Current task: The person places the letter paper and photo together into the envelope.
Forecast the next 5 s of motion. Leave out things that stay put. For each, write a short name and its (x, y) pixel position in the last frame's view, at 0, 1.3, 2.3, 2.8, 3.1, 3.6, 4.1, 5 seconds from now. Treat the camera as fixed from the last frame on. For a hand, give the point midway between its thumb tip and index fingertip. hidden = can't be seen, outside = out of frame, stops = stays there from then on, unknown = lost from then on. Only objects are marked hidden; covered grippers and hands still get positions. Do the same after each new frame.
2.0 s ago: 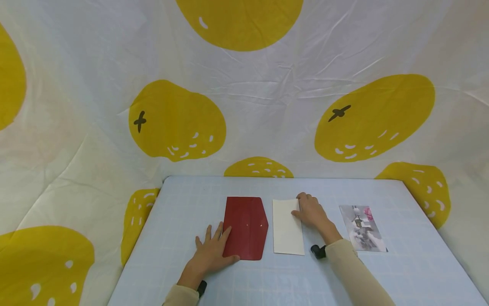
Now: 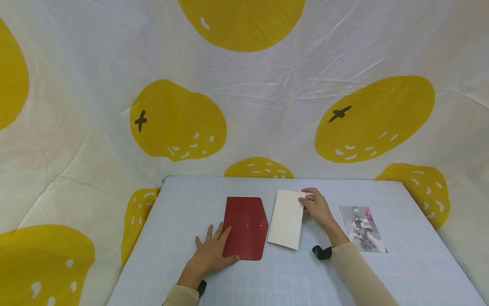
folded white letter paper: (287, 219) (273, 209) (264, 218) (262, 220) (262, 222) (261, 224) (261, 226) (259, 227)
right hand: (300, 196) (288, 189) (278, 198) (276, 200) (275, 202) (274, 204) (272, 205) (265, 204)

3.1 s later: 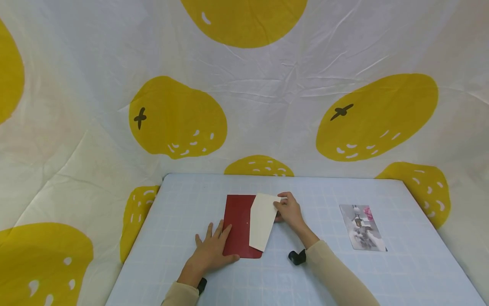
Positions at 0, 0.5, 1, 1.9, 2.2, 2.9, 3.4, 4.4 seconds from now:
right hand: (276, 200) (274, 202) (272, 204) (266, 203) (263, 202) (259, 200) (262, 210) (260, 222)

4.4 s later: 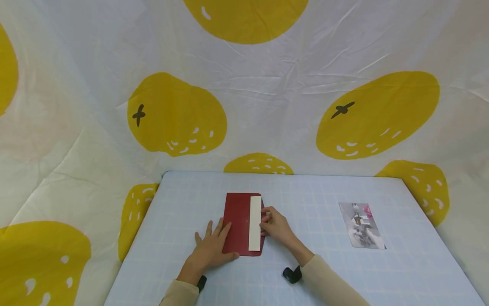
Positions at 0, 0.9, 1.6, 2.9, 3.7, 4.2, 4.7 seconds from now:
right hand: (260, 220) (252, 220) (252, 231) (250, 233) (286, 219) (313, 208) (348, 199)

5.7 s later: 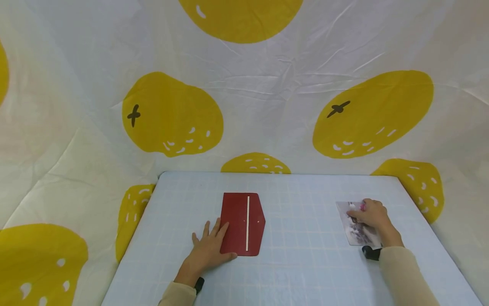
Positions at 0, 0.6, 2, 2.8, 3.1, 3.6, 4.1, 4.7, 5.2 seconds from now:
gray and pink photo: (358, 224) (357, 223) (338, 214) (308, 211) (297, 211) (281, 207) (272, 206) (263, 210) (261, 215)
right hand: (359, 209) (367, 207) (354, 195) (323, 192) (311, 191) (295, 189) (286, 189) (277, 193) (272, 198)

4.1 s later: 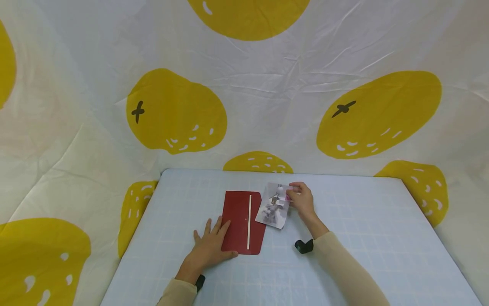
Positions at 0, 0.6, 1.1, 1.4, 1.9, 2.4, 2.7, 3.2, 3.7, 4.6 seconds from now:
gray and pink photo: (275, 206) (266, 209) (264, 215) (261, 217) (259, 220) (256, 221) stops
right hand: (289, 189) (280, 193) (275, 197) (272, 200) (266, 203) (259, 202) (255, 203) (253, 204) (258, 216) (258, 220)

